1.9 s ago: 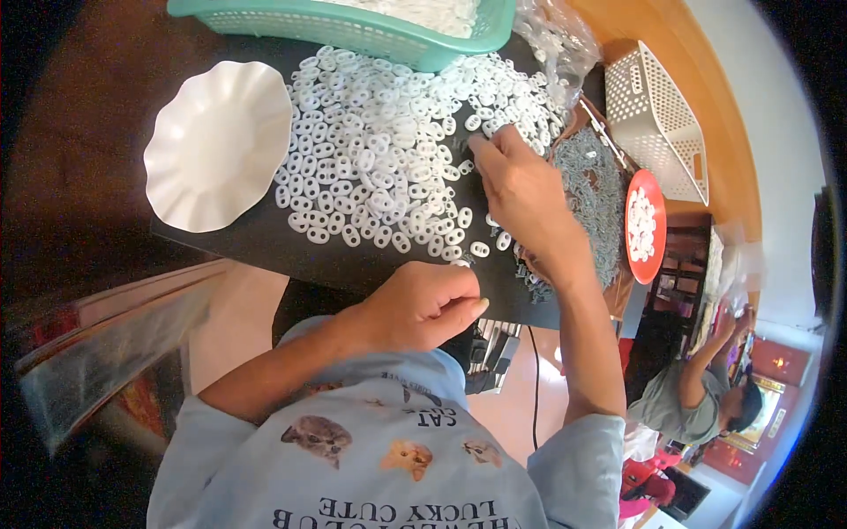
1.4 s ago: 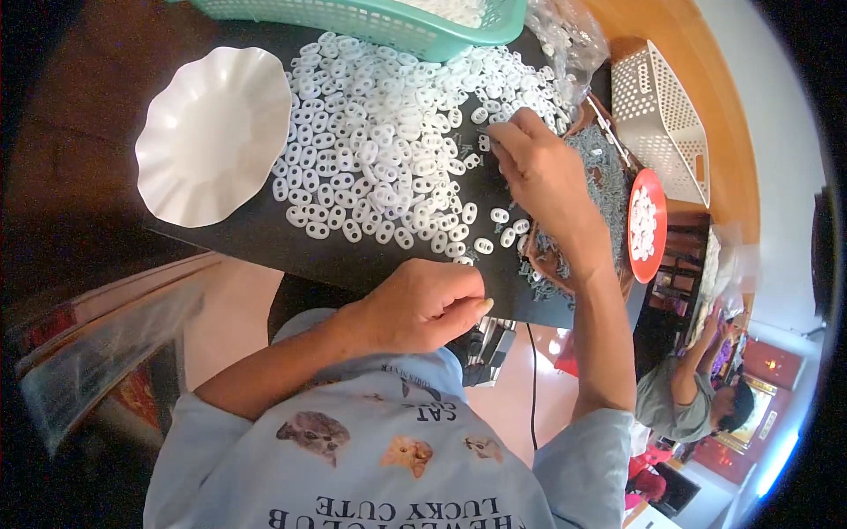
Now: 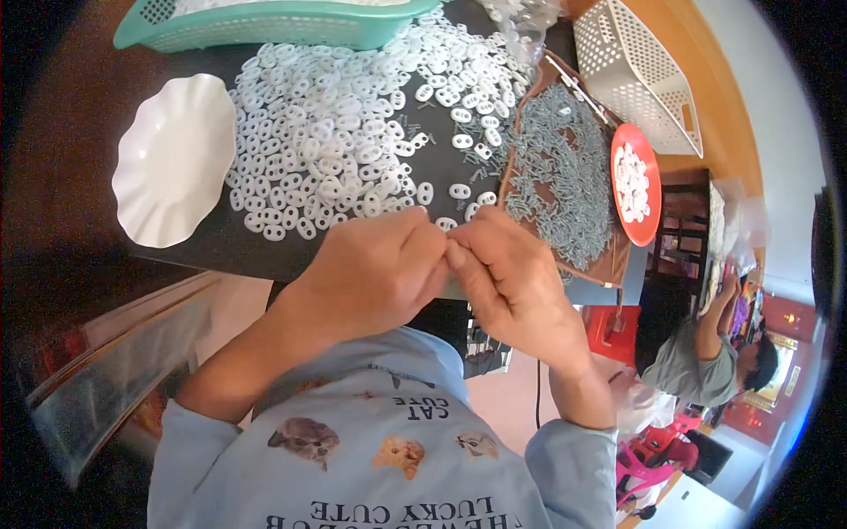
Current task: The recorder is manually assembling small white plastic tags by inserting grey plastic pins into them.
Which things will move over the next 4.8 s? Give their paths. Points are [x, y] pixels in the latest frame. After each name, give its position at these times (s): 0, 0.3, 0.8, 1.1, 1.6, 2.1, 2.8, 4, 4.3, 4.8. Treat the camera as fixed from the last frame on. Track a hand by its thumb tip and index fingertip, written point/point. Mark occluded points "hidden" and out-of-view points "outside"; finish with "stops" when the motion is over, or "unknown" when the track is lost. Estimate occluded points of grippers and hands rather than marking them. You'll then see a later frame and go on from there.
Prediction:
small white plastic insert: hidden [445, 280] [451, 268] [449, 268] [447, 268] [449, 265] hidden [456, 262] stops
small grey spring pin: hidden hidden hidden hidden hidden hidden hidden hidden [562, 176] [473, 223]
left hand: [437, 257]/[421, 259] [439, 295]/[435, 291] [443, 276]/[433, 284] [442, 272]/[433, 280] [439, 273]/[427, 284] [442, 271]/[432, 281] [487, 408]/[480, 402] [449, 264]/[443, 282] [446, 259]/[440, 275] [448, 255]/[449, 270]
right hand: [460, 252]/[466, 251] [455, 285]/[469, 280] [565, 181]/[558, 164] [573, 206]/[569, 192] [568, 192]/[566, 184] [553, 168]/[558, 166] [561, 173]/[567, 169] [571, 179]/[571, 174] [570, 183]/[567, 173] [482, 236]/[465, 216]

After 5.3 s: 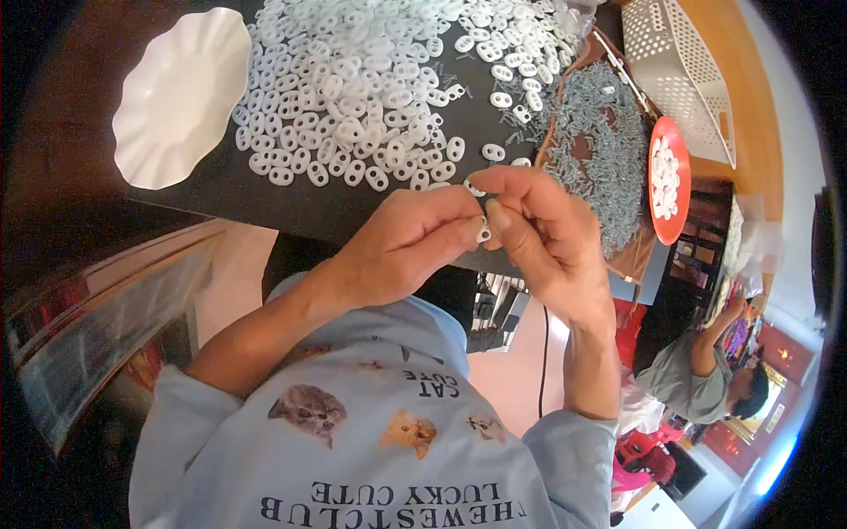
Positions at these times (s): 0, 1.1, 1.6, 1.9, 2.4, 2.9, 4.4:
small grey spring pin: [487, 198] [484, 214] [488, 218] [490, 220] [489, 222] hidden hidden
right hand: [497, 212]/[483, 181] [494, 225]/[487, 208] [489, 222]/[489, 231] [496, 216]/[499, 229] [496, 223]/[500, 223] [495, 226]/[505, 230] [498, 225]/[499, 233]

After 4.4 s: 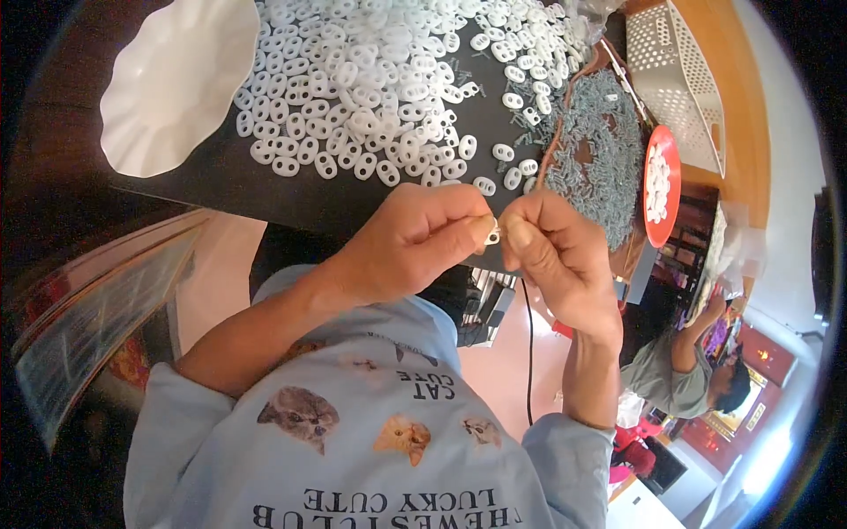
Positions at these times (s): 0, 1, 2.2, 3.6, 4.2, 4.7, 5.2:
small white plastic insert: [492, 234] [490, 217] [487, 211] [461, 186] [479, 219] [483, 227] [484, 227]
small grey spring pin: hidden [503, 212] [499, 204] [470, 175] [491, 210] [493, 220] hidden
white oval two-hole shell: [512, 101] [513, 99] [494, 109] [474, 195] [511, 205] [503, 216] [494, 218]
left hand: [482, 229]/[472, 246] [480, 213]/[471, 233] [477, 211]/[471, 230] [442, 173]/[453, 200] [468, 209]/[467, 237] [473, 222]/[467, 248] [476, 224]/[470, 244]
right hand: [512, 227]/[510, 234] [522, 107]/[526, 96] [506, 119]/[514, 109] [480, 216]/[472, 183] [524, 191]/[507, 213] [515, 203]/[506, 223] [504, 208]/[500, 230]

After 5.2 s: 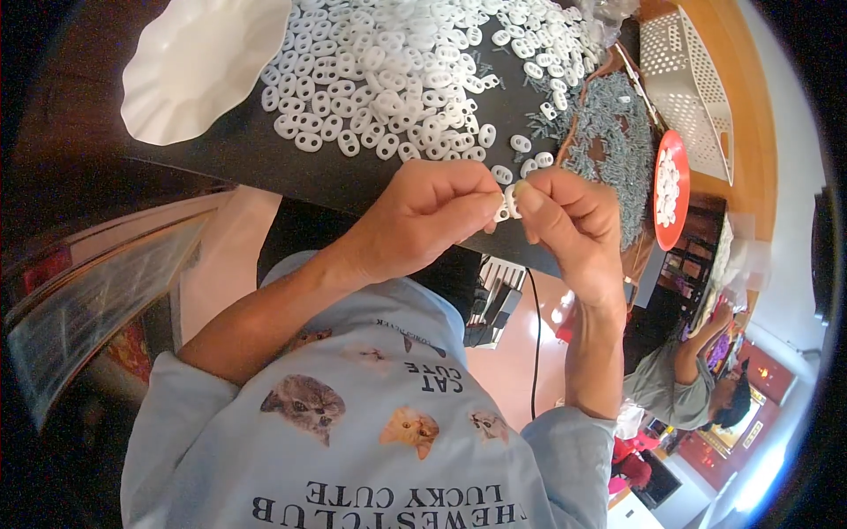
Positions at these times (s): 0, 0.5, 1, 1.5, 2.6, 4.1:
white oval two-hole shell: [512, 201] [511, 196] [512, 214] [514, 218] hidden hidden
left hand: [494, 206]/[487, 228] [494, 200]/[487, 227] [501, 203]/[488, 232] [504, 205]/[487, 232] [475, 208]/[454, 229] [483, 217]/[465, 233]
right hand: [522, 193]/[517, 215] [509, 201]/[517, 207] [500, 237]/[514, 210] [503, 239]/[519, 207] [472, 243]/[508, 230] [690, 193]/[684, 195]

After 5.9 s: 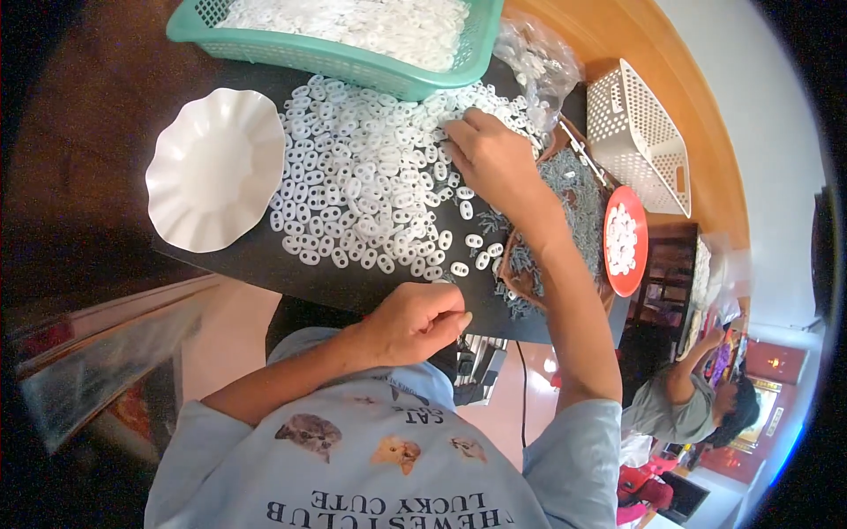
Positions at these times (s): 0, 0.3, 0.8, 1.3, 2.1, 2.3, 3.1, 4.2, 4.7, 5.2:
small white plastic insert: hidden hidden [482, 247] [456, 258] [472, 308] [469, 307] [469, 292] stops
small grey spring pin: hidden hidden hidden hidden hidden hidden hidden [570, 211] [481, 276] [471, 274]
left hand: [465, 322]/[448, 322] [463, 319]/[447, 322] [455, 265]/[459, 269] [453, 266]/[460, 266] [466, 304]/[463, 319] [463, 304]/[460, 319] [463, 294]/[461, 306] [455, 283]/[455, 295] stops
right hand: [457, 144]/[459, 137] [457, 143]/[464, 137] [493, 269]/[497, 252] [473, 288]/[481, 269] [574, 227]/[578, 222] [572, 226]/[577, 223] [490, 285]/[494, 286] [572, 222]/[579, 235] [487, 279]/[493, 283] [479, 277]/[485, 278]

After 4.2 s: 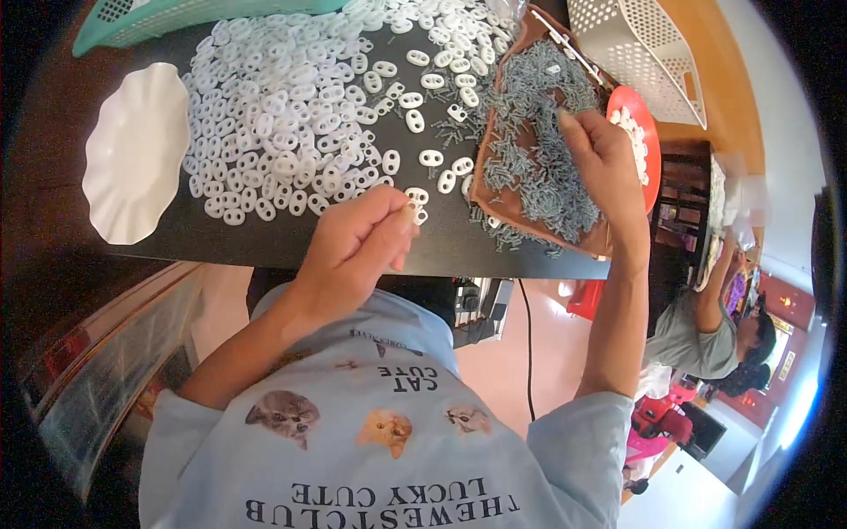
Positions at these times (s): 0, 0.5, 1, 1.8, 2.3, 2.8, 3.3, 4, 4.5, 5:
small white plastic insert: [418, 214] [421, 218] [420, 220] [420, 218] [415, 218] [413, 222] [410, 224] [417, 225] [417, 226] [419, 232]
small grey spring pin: [559, 112] [435, 202] [421, 202] [424, 202] hidden hidden hidden [429, 218] [429, 220] [432, 225]
right hand: [563, 125]/[574, 141] [443, 205]/[454, 210] [430, 205]/[442, 204] [430, 200]/[446, 204] [418, 206]/[431, 215] [424, 209]/[432, 219] [417, 214]/[432, 225] [430, 93]/[428, 86] [427, 89]/[426, 73] [409, 104]/[402, 88]

